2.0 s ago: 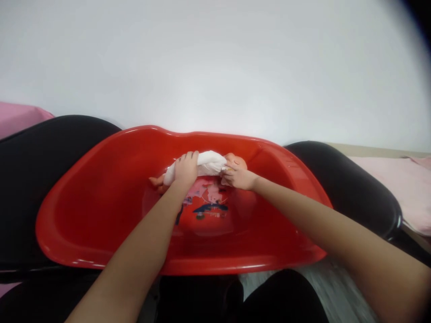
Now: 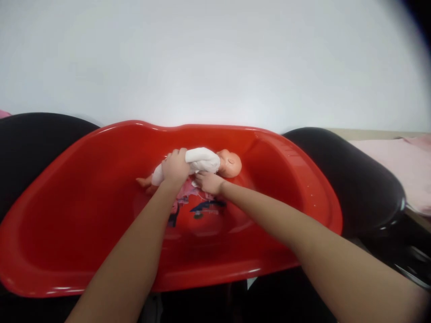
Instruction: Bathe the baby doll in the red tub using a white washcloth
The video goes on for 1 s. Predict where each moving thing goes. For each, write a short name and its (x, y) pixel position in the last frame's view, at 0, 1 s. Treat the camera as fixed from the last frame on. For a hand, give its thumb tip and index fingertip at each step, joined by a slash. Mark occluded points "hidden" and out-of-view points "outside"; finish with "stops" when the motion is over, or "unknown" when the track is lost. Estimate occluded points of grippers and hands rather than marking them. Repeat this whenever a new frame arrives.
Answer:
white washcloth: (199, 182) (224, 161)
right hand: (201, 188)/(202, 187) (227, 157)/(226, 152)

